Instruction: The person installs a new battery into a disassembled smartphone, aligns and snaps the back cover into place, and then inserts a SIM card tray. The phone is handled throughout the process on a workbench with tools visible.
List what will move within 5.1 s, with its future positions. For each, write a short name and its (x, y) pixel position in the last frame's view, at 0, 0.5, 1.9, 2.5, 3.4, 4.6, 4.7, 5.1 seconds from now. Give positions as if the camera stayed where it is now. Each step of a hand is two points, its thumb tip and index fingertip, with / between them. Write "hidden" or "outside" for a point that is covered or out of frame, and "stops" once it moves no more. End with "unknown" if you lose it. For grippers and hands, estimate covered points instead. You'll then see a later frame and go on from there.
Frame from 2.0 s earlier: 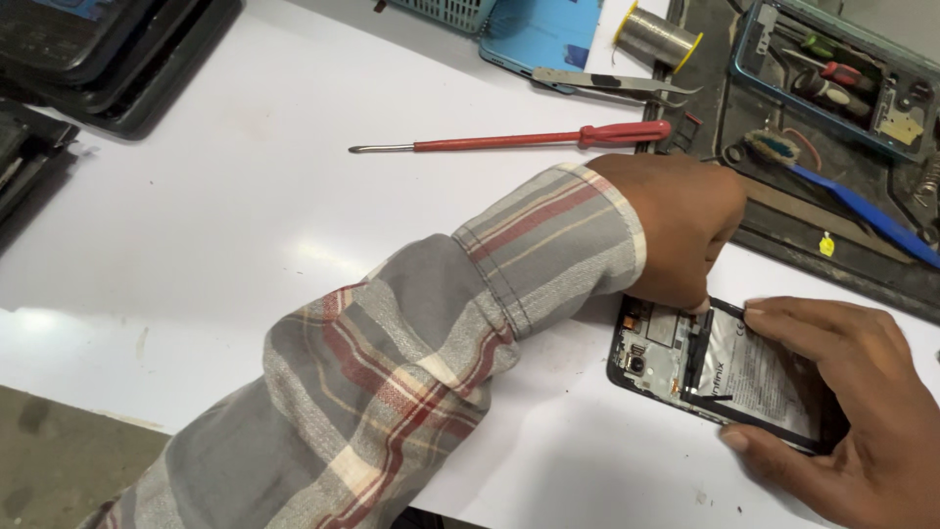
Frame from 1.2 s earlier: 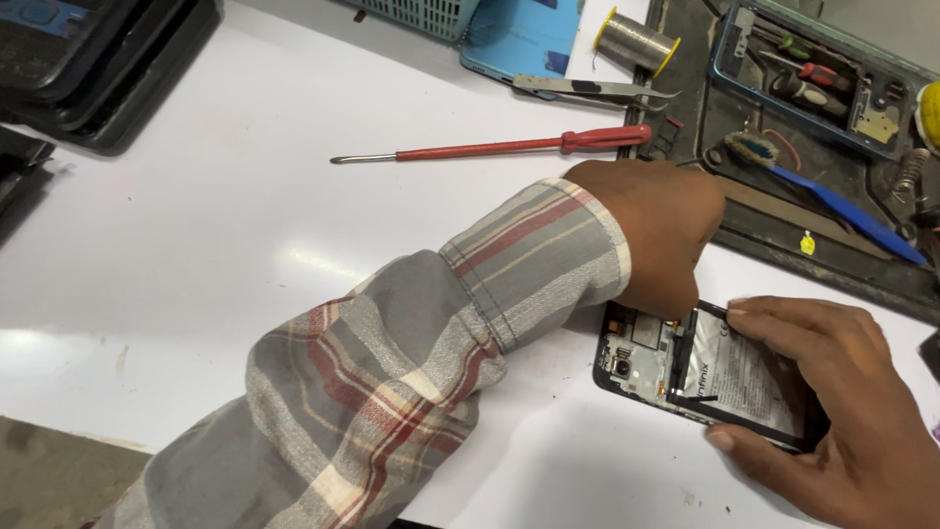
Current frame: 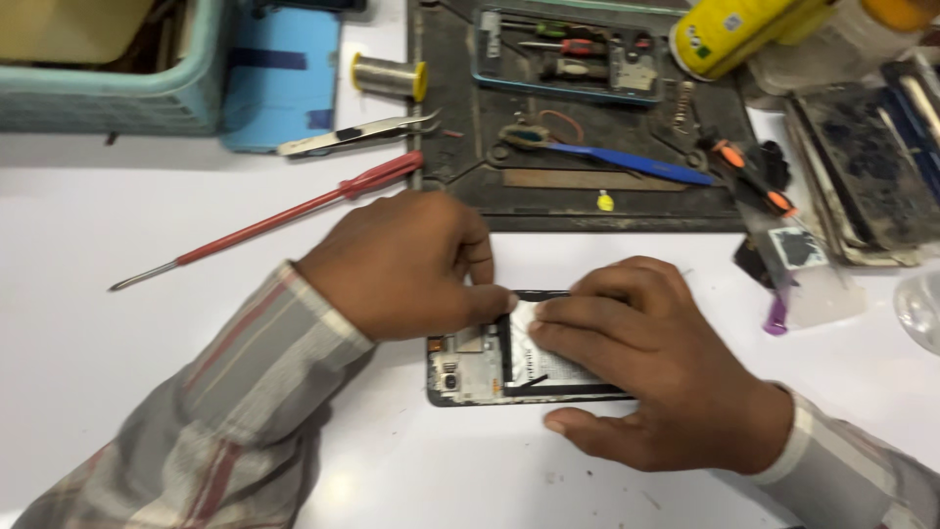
blue-edged phone back frame: (567, 54) (567, 54) (567, 54) (567, 54) (567, 54) (597, 54) (609, 52) (641, 134)
left hand: (505, 310)/(466, 296) (528, 294)/(499, 281) (516, 221)/(502, 206) (550, 398)/(586, 311) (604, 197)/(604, 182) (632, 76)/(629, 73) (657, 82)/(651, 79) (777, 221)/(770, 213)
right hand: (558, 424)/(538, 332) (570, 429)/(557, 337) (770, 198)/(781, 168) (638, 404)/(607, 336) (635, 397)/(626, 356) (670, 382)/(667, 337) (679, 383)/(675, 334) (759, 297)/(722, 268)

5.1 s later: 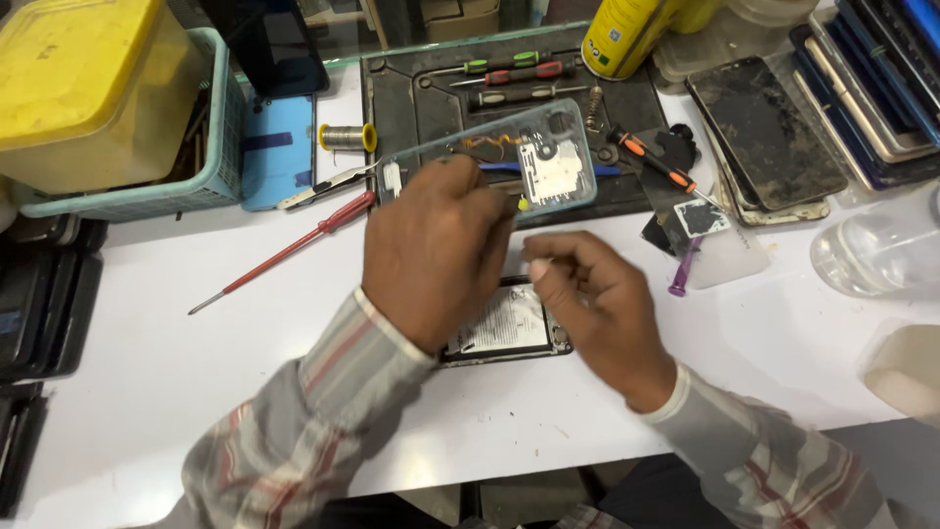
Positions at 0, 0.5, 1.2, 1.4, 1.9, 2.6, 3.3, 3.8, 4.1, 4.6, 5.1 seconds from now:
blue-edged phone back frame: (492, 162) (506, 264) (480, 332) (460, 300) (437, 300) (453, 299) (439, 304) (442, 304) stops
left hand: (507, 224)/(503, 220) (493, 283)/(457, 267) (396, 285)/(406, 290) (363, 296)/(371, 294) (352, 339)/(355, 327) (364, 330)/(379, 316) (369, 336)/(378, 325) stops
right hand: (535, 269)/(526, 252) (578, 251)/(549, 273) (537, 293)/(527, 257) (500, 334)/(510, 249) (499, 369)/(485, 258) (498, 346)/(481, 275) (459, 349)/(457, 345) (451, 344)/(454, 338) stops

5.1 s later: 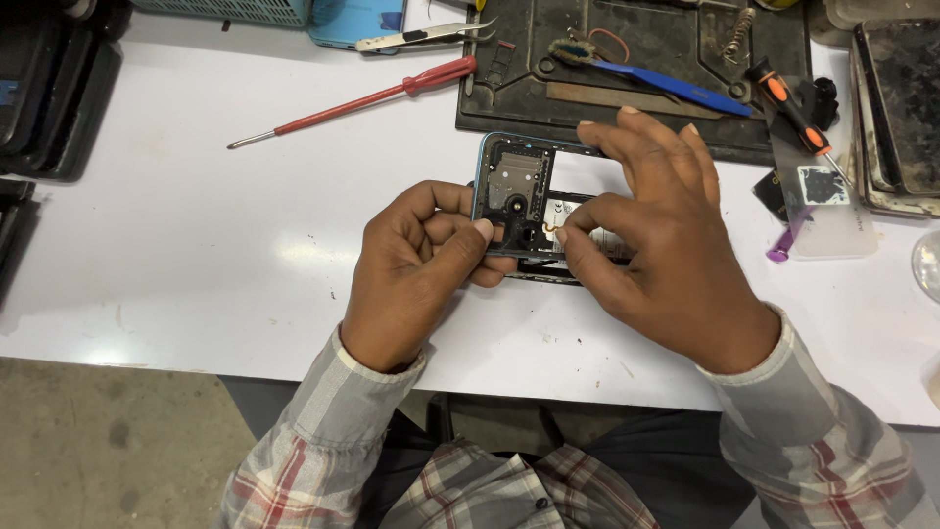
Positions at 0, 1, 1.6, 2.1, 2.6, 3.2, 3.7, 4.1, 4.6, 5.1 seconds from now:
opened smartphone with silver battery: (561, 217) (561, 217) (566, 234) (567, 236) (567, 237) (564, 236) (565, 235) (565, 235) (557, 237) (553, 240)
blue-edged phone back frame: (573, 200) (598, 215) (577, 231) (567, 230) (567, 233) (565, 231) (567, 233) (570, 242) (583, 238) (582, 234)
left hand: (483, 224)/(486, 212) (450, 227)/(437, 166) (475, 280)/(508, 140) (477, 278)/(499, 145) (477, 278)/(499, 157) (475, 281)/(496, 166) (476, 284)/(500, 172) (474, 286)/(497, 173) (492, 283)/(514, 167) (493, 281)/(518, 176)
right hand: (567, 247)/(582, 239) (625, 291)/(653, 176) (607, 300)/(619, 190) (598, 298)/(606, 192) (599, 298)/(608, 191) (596, 301)/(605, 195) (595, 306)/(604, 201) (601, 318)/(614, 199) (660, 314)/(685, 204) (657, 296)/(671, 198)

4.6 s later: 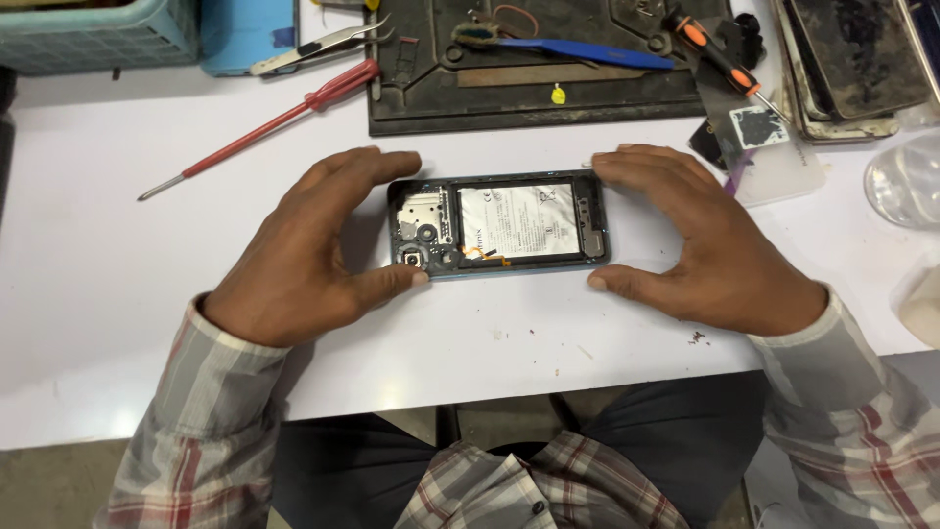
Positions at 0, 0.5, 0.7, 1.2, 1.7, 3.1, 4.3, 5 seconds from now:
opened smartphone with silver battery: (499, 223) (501, 218) (498, 212) (496, 215) (488, 225) (506, 227) (511, 227) (492, 256)
left hand: (415, 286)/(410, 163) (419, 284)/(421, 170) (418, 280)/(423, 164) (421, 273)/(435, 159) (416, 274)/(399, 153) (435, 287)/(444, 170) (431, 285)/(439, 167) (425, 263)/(422, 227)
right hand: (597, 287)/(599, 168) (592, 269)/(586, 164) (587, 267)/(580, 169) (578, 268)/(565, 165) (526, 297)/(515, 170) (527, 290)/(515, 178) (531, 291)/(516, 168) (522, 249)/(525, 215)

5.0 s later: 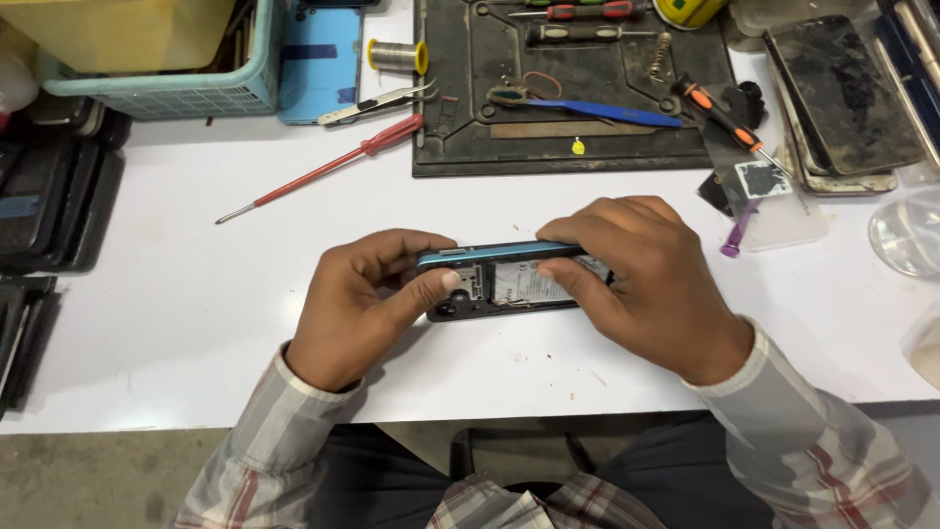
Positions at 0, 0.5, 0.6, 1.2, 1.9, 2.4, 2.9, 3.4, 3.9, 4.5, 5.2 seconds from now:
opened smartphone with silver battery: (517, 281) (507, 281) (507, 279) (517, 263) (513, 255) (514, 256) (504, 244) (519, 247) (510, 254) (544, 250) (507, 246)
blue-edged phone back frame: (514, 264) (501, 267) (500, 263) (511, 263) (508, 257) (508, 257) (498, 254) (513, 251) (504, 259) (493, 264) (478, 273)
left hand: (458, 284)/(457, 253) (444, 278)/(451, 260) (443, 274)/(450, 257) (424, 248)/(441, 245) (425, 291)/(425, 201) (424, 296)/(425, 205) (420, 273)/(417, 212) (455, 272)/(452, 238) (474, 284)/(466, 250) (483, 287)/(475, 250) (482, 286)/(465, 271)
right hand: (545, 275)/(548, 246) (538, 280)/(543, 245) (537, 273)/(541, 242) (532, 247)/(534, 213) (510, 313)/(514, 208) (507, 314)/(514, 212) (519, 289)/(516, 234) (534, 276)/(539, 233) (518, 280)/(522, 247) (495, 290)/(496, 250) (487, 291)/(486, 265)

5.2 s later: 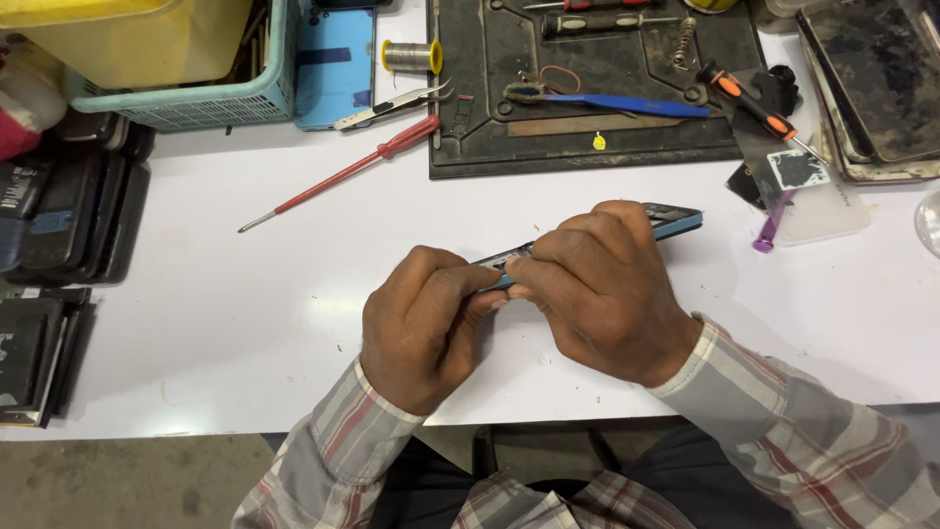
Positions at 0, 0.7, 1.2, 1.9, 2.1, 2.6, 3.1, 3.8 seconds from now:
opened smartphone with silver battery: (532, 251) (548, 238) (515, 250) (569, 246) (573, 246) (557, 261) (552, 261) (560, 263)
blue-edged phone back frame: (502, 279) (490, 252) (497, 247) (495, 270) (495, 269) (546, 264) (540, 262) (549, 263)
left hand: (507, 292)/(489, 278) (484, 272)/(473, 246) (484, 269)/(474, 228) (493, 277)/(480, 269) (497, 286)/(480, 265) (471, 325)/(477, 311) (469, 284)/(470, 213) (481, 286)/(487, 236)
right hand: (511, 296)/(511, 271) (510, 282)/(503, 231) (522, 261)/(506, 226) (497, 281)/(502, 256) (502, 285)/(507, 256) (544, 325)/(545, 294) (555, 311)/(558, 256) (555, 305)/(563, 240)

